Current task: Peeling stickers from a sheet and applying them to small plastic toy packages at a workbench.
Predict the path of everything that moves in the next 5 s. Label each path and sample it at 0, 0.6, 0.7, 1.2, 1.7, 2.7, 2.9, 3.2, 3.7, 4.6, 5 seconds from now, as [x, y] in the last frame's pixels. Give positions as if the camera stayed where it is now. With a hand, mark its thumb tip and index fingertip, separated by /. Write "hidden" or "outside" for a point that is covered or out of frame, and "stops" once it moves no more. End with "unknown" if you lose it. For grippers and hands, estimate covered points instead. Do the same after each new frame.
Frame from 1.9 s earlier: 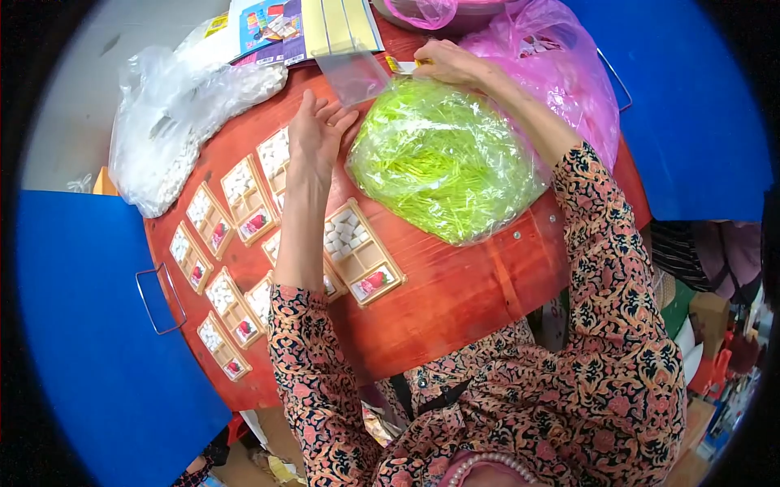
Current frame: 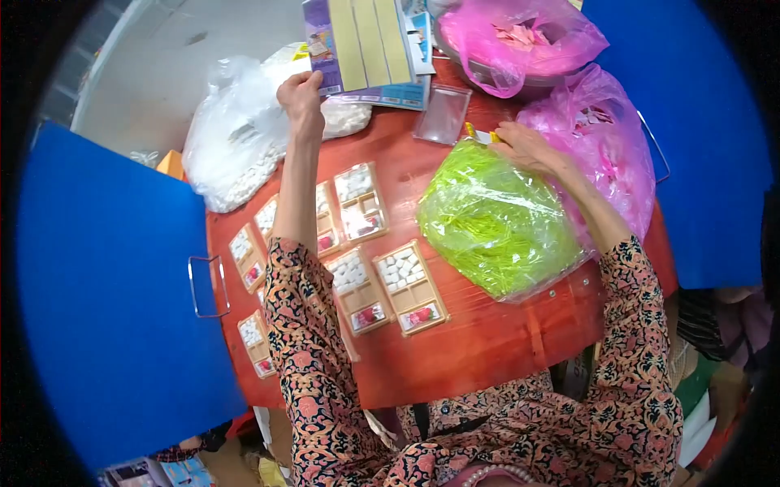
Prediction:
stack of sticker sheets: [360, 43] [346, 194] [342, 213] [338, 251] [350, 277] [324, 317] [298, 375] [313, 334] [373, 382] [420, 350] [422, 357]
purple sticker label: [321, 46] [278, 213] [283, 242] [287, 263] [294, 291] [301, 366] [303, 381] [303, 363] [336, 366] [394, 310] [418, 329]
small yellow cutter: [483, 135] [483, 101] [483, 95] [483, 95] [483, 95] [483, 95] [483, 95] [483, 95] [483, 95] [483, 95] hidden
left hand: [315, 75]/[318, 76] [280, 220]/[292, 212] [288, 240]/[300, 234] [314, 241]/[321, 222] [311, 280]/[314, 270] [275, 310]/[270, 261] [234, 346]/[244, 284] [294, 314]/[276, 275] [325, 276]/[335, 253] [389, 311]/[400, 297] [406, 325]/[408, 314]
right hand: [490, 146]/[501, 143] [393, 154]/[389, 119] [381, 164]/[381, 101] [308, 365]/[245, 356] [386, 267]/[340, 247] [407, 234]/[391, 219] [402, 299]/[370, 295] [405, 317]/[373, 319] [352, 259]/[309, 184] [403, 300]/[374, 280] [412, 319]/[400, 311]

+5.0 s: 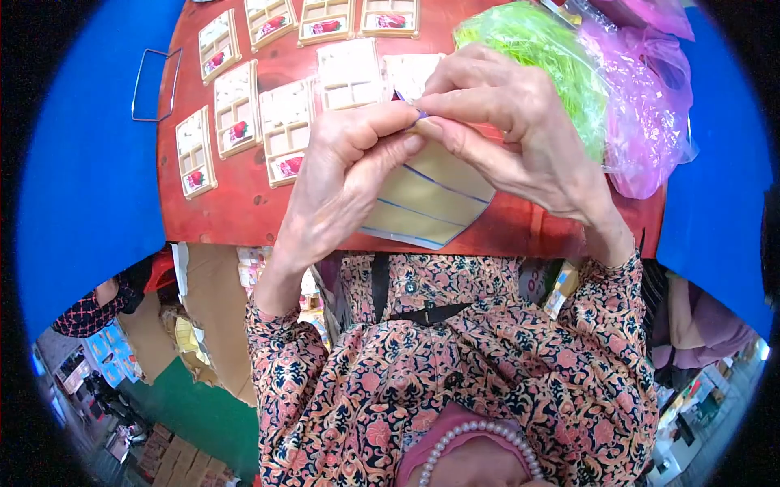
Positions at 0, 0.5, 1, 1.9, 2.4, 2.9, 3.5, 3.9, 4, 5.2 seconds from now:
stack of sticker sheets: [433, 183] [431, 191] [432, 185] [554, 57] [555, 128] stops
purple sticker label: [469, 128] [476, 151] [474, 138] [749, 131] [613, 87] [525, 175] [432, 186] [426, 195] [425, 193] [394, 224]
beige toy tray with strawberry picture: [414, 75] [414, 75] [414, 75] [414, 75] [433, 122] [427, 174] [427, 174] [427, 174] [427, 174] [393, 208]
left hand: [419, 136]/[423, 127] [426, 146]/[427, 136] [416, 142]/[418, 136] outside [442, 120]/[429, 72] [461, 210]/[444, 136] [398, 173]/[398, 159] [386, 195]/[381, 194] [387, 194]/[380, 193] [352, 235]/[349, 241]
right hand: [437, 129]/[426, 111] [452, 128]/[444, 113] [439, 117]/[439, 108] unknown

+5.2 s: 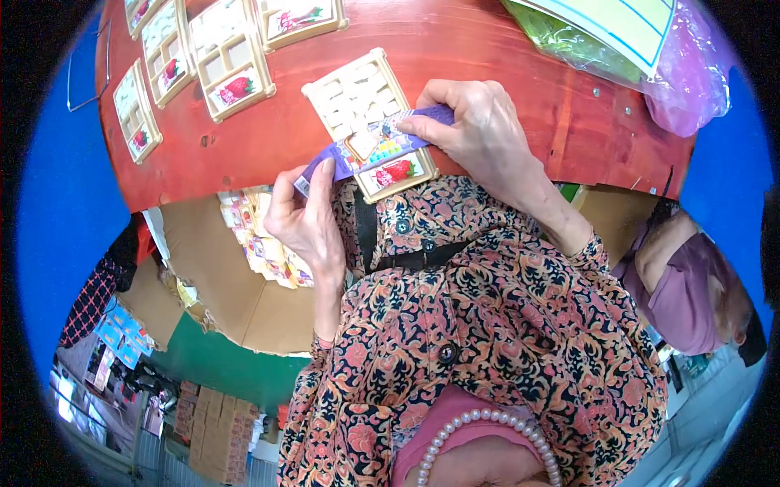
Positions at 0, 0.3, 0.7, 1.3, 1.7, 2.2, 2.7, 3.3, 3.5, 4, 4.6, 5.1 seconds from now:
purple sticker label: [375, 144] [369, 151] [370, 156] [372, 162] [379, 157] [397, 141] [439, 148] [511, 213] [514, 213] [528, 204] [463, 132] [464, 98]
beige toy tray with strawberry picture: [370, 125] [362, 134] [359, 141] [354, 140] [361, 129] [395, 122] [467, 124] [566, 192] [562, 190] [569, 178] [447, 94] [452, 75]
left hand: [324, 163]/[322, 171] [322, 189]/[329, 176] [349, 182]/[350, 168] [344, 185]/[328, 164] [355, 186]/[333, 161] [352, 154]/[358, 133] [420, 159]/[429, 130] [498, 203]/[499, 181] [505, 193]/[506, 180] [524, 183]/[509, 180] [447, 121]/[439, 79] [446, 80]/[440, 47]
right hand: [408, 121]/[429, 112] [400, 130]/[423, 118] [396, 132]/[415, 118] [416, 125]/[456, 111] [417, 138]/[430, 125] [430, 117]/[407, 119] [494, 123]/[454, 110] [569, 179]/[520, 179] [562, 176]/[521, 179] [554, 156]/[529, 170] [467, 113]/[457, 100] [629, 43]/[649, 29]

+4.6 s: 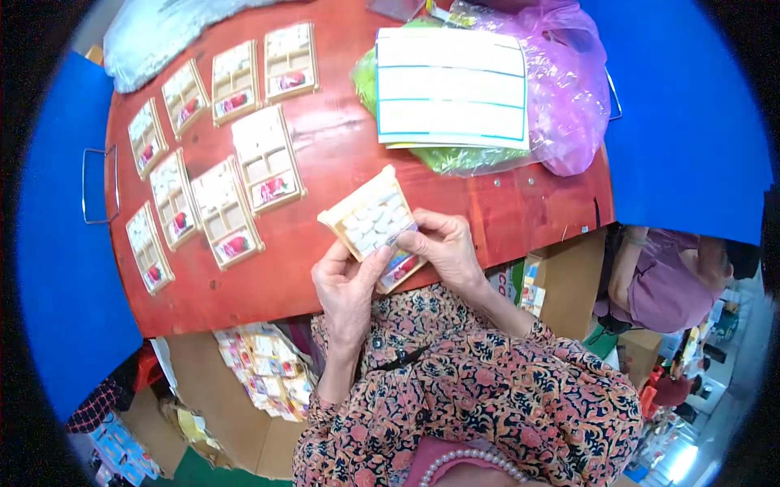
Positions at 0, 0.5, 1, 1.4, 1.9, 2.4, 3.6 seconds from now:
stack of sticker sheets: [451, 88] [451, 88] [444, 84] [445, 87] [391, 176] [361, 160] [457, 153]
purple sticker label: [397, 253] [392, 227] [401, 210] [378, 211] stops
pink sticker label: hidden hidden hidden hidden [342, 194] [329, 203] [446, 201]
beige toy tray with strawberry picture: [380, 230] [381, 214] [391, 202] [376, 205] stops
left hand: [384, 249]/[374, 220] [381, 218]/[373, 193] [390, 206]/[360, 169] [378, 143]/[369, 127] [295, 172]/[304, 143] [324, 192]/[312, 158] [360, 181]/[391, 175]
right hand: [400, 239]/[392, 231] [496, 132]/[509, 107] [514, 83]/[517, 71] [531, 93]/[532, 90] [455, 252]/[446, 239] [451, 214]/[440, 195] [402, 198]/[398, 177]

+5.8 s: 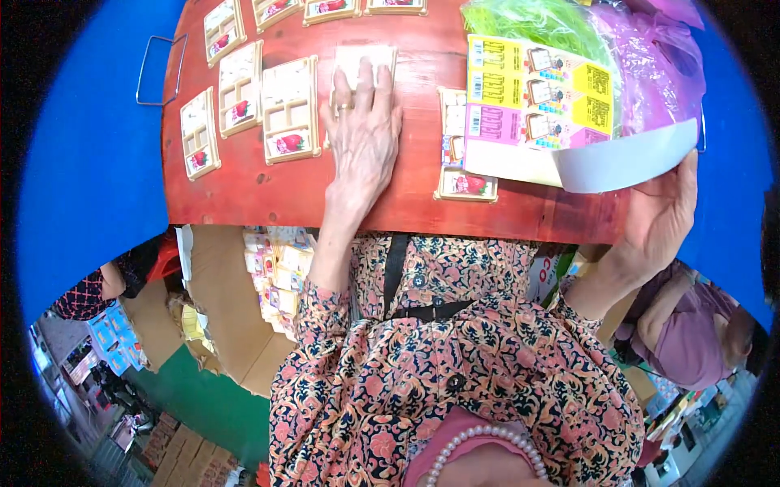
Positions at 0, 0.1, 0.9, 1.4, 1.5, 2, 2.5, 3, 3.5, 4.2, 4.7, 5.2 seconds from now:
pink sticker label: [628, 161] [615, 151] [348, 205] [358, 214] [360, 210] [366, 194] [367, 193] [354, 216] [348, 222] [367, 191] [360, 227] [378, 284]
beige toy tray with strawberry picture: [362, 91] [367, 124] [358, 185] [358, 185] [358, 185] [358, 185] [363, 186] [346, 208] [330, 214] [370, 178] [391, 184] [442, 269]
left hand: [397, 109]/[383, 71] [402, 143]/[386, 102] [396, 253]/[347, 198] [320, 203]/[317, 181] [318, 201]/[312, 182] [337, 190]/[333, 189] [343, 191]/[330, 188] [331, 226]/[326, 222] [330, 239]/[325, 225] [333, 200]/[339, 186] [346, 224]/[342, 212] [404, 290]/[391, 262]
right hand: [691, 163]/[688, 136] [682, 153]/[673, 130] [362, 230]/[360, 221] [394, 232]/[393, 205] [393, 222]/[398, 202] [397, 192]/[414, 184] [393, 189]/[415, 183] [377, 201]/[399, 193] [386, 200]/[406, 172] [389, 196]/[383, 179] [400, 212]/[391, 185] [462, 245]/[437, 245]

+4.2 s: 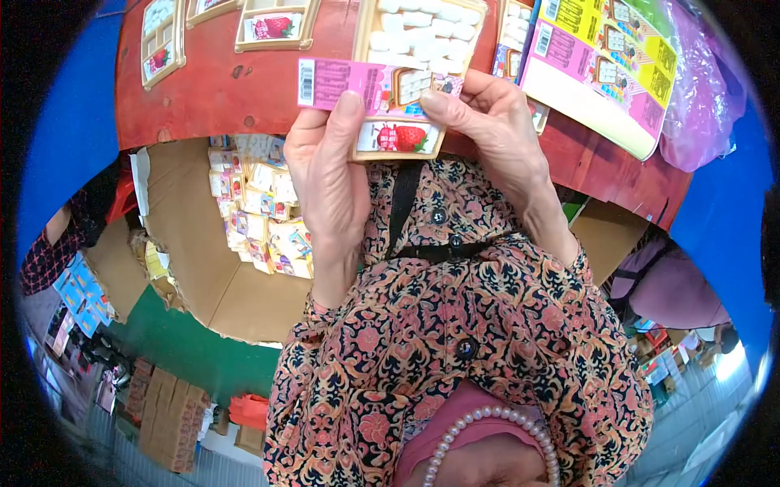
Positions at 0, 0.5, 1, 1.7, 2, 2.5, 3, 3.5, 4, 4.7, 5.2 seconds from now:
stack of sticker sheets: [601, 63] [601, 63] [601, 63] [601, 63] [601, 63] [601, 63] [601, 63] [601, 63] [597, 60] [598, 31] [588, 24]
pink sticker label: [396, 90] [384, 137] [419, 220] [475, 207] [467, 181] [451, 112] [436, 102] [391, 33] outside outside hidden
beige toy tray with strawberry picture: [412, 71] [450, 82] [532, 213] [538, 230] [532, 200] [456, 86] [437, 71] [392, 18] outside outside outside
left hand: [346, 98]/[353, 81] [365, 130]/[360, 113] [442, 228]/[437, 191] [475, 183]/[464, 173] [481, 160]/[469, 158] [420, 73]/[437, 78] [413, 93]/[417, 71] [369, 29]/[359, 7] outside [530, 21]/[523, 1] [517, 51]/[522, 24]
right hand: [424, 101]/[411, 81] [438, 123]/[423, 89] [539, 183]/[495, 175] [547, 193]/[504, 182] [510, 177]/[497, 156] [474, 108]/[455, 76] [441, 101]/[433, 73] [543, 89]/[567, 47] [588, 124]/[593, 76] [588, 100]/[597, 58] [536, 58]/[549, 9]

